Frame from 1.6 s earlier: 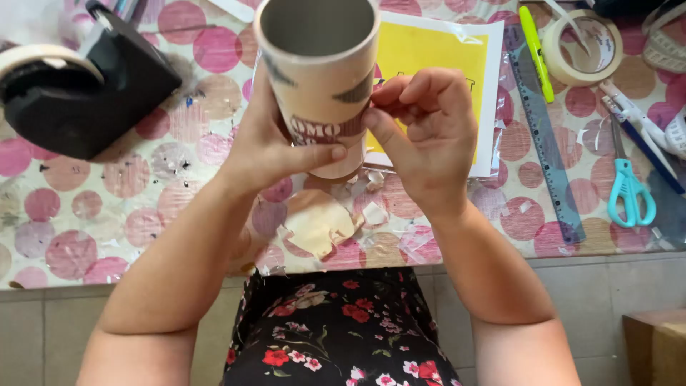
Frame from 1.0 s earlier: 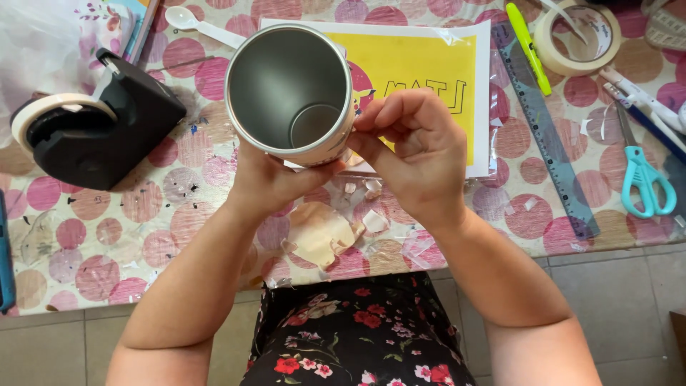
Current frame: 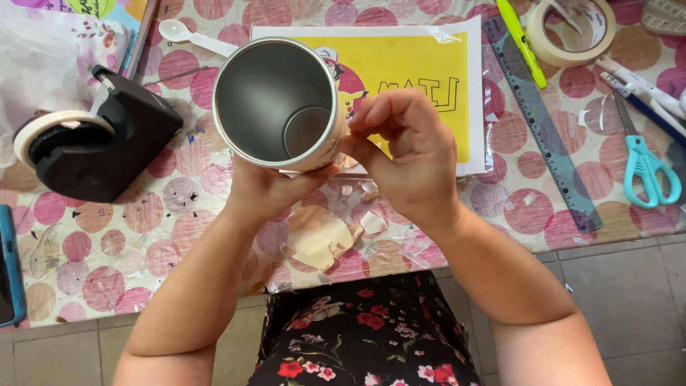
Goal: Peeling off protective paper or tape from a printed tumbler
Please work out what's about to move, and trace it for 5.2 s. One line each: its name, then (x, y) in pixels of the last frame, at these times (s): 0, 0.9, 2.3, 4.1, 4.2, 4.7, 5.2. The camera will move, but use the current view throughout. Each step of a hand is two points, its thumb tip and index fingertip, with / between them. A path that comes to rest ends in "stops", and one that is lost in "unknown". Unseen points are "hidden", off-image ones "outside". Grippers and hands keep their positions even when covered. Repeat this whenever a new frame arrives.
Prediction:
printed steel tumbler: (280, 106) (282, 107) (276, 128) hidden hidden hidden hidden
right hand: (345, 144)/(373, 121) (346, 143)/(371, 126) (349, 151)/(377, 138) (347, 151)/(398, 144) (348, 152)/(396, 146) (347, 153)/(399, 147) (347, 152)/(401, 150)

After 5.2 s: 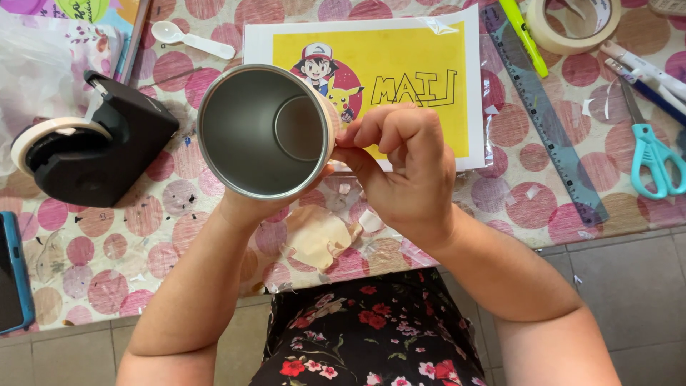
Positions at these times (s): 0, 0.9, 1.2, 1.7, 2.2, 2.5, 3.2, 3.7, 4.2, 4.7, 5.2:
printed steel tumbler: hidden hidden hidden (265, 125) (273, 107) (274, 102) (278, 149) (287, 157) (294, 156) (279, 164) (286, 177)
right hand: (337, 154)/(389, 152) (335, 154)/(390, 154) (334, 153)/(386, 159) (334, 152)/(380, 145) (334, 152)/(377, 162) (353, 141)/(375, 142) (294, 198)/(318, 141) (311, 175)/(335, 125) (340, 142)/(348, 106) (349, 185)/(403, 117) (354, 198)/(395, 135)

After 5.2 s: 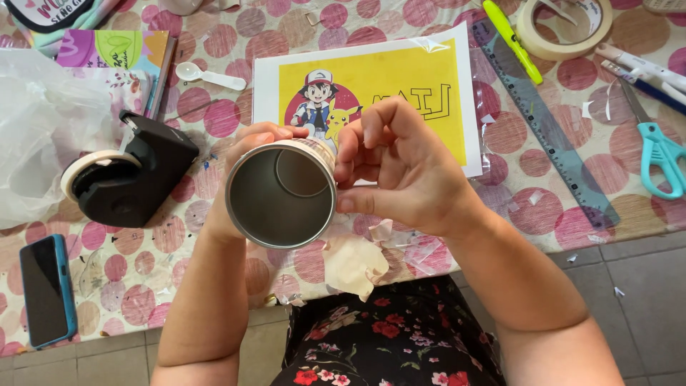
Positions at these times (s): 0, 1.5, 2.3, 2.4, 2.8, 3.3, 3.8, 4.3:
printed steel tumbler: (283, 191) (273, 163) (273, 131) (275, 129) (302, 131) (296, 135) (303, 135) (290, 134)
long strip of beige masking tape: hidden (335, 167) (308, 177) (311, 176) (379, 145) (390, 156) (404, 153) (388, 177)
left hand: (281, 215)/(265, 143) (289, 213)/(266, 124) (304, 183)/(243, 106) (308, 177)/(243, 103) (311, 179)/(259, 90) (321, 175)/(260, 94) (333, 176)/(256, 103) (324, 169)/(244, 97)
right hand: (344, 206)/(375, 148) (356, 176)/(374, 163) (341, 183)/(370, 181) (344, 183)/(367, 182) (335, 150)/(375, 115) (336, 153)/(365, 131) (346, 140)/(392, 137) (327, 197)/(337, 197)

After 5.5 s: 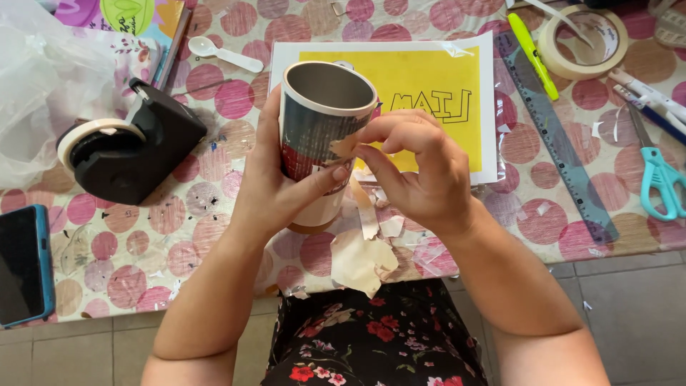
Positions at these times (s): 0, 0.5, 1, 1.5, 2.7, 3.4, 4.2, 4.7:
left hand: (344, 167)/(289, 80) (342, 167)/(289, 85) (344, 167)/(297, 84) (344, 166)/(298, 83) (345, 164)/(291, 85) (345, 166)/(292, 85) (337, 152)/(292, 79) (342, 159)/(291, 82)
right hand: (357, 146)/(390, 151) (359, 142)/(388, 138) (360, 138)/(390, 139) (357, 143)/(394, 135) (367, 132)/(397, 145) (374, 124)/(394, 146) (360, 131)/(386, 145) (364, 125)/(391, 143)

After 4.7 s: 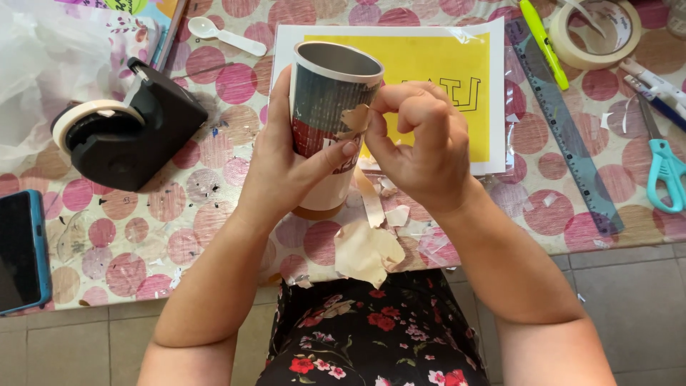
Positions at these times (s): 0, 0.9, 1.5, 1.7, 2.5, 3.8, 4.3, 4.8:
left hand: (352, 145)/(300, 64) (342, 144)/(295, 61) (352, 152)/(296, 65) (340, 141)/(297, 61) (329, 128)/(303, 61) stops
right hand: (376, 110)/(405, 128) (361, 145)/(376, 151) (355, 122)/(357, 118) (351, 130)/(356, 131) (373, 110)/(396, 108) (374, 113)/(388, 121) stops

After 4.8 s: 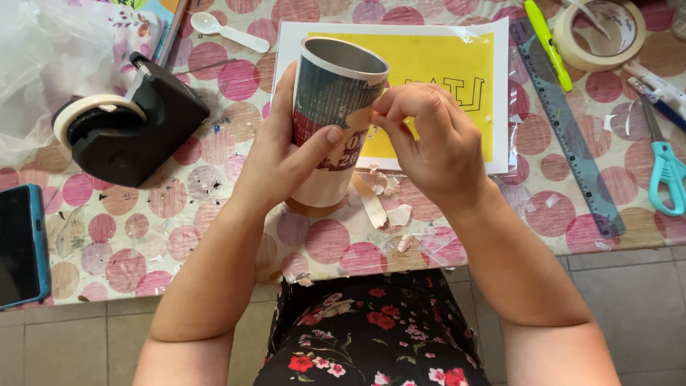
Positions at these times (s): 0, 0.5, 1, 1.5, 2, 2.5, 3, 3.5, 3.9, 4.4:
printed steel tumbler: (333, 123) (333, 124) (332, 125) (332, 123) (332, 123) (331, 121) (321, 122) (297, 111) (328, 135) (288, 124)
left hand: (336, 128)/(310, 58) (335, 128)/(309, 58) (334, 130)/(308, 60) (333, 129)/(308, 61) (331, 126)/(308, 59) (329, 123)/(308, 58) (311, 107)/(309, 59) (265, 83)/(303, 61) (291, 106)/(344, 88) (258, 100)/(332, 93)
right hand: (377, 110)/(395, 116) (378, 112)/(397, 112) (379, 114)/(396, 117) (379, 112)/(396, 114) (379, 107)/(400, 106) (385, 97)/(395, 118) (374, 117)/(390, 124) (361, 134)/(365, 133) (375, 115)/(371, 110) (365, 156)/(363, 156)

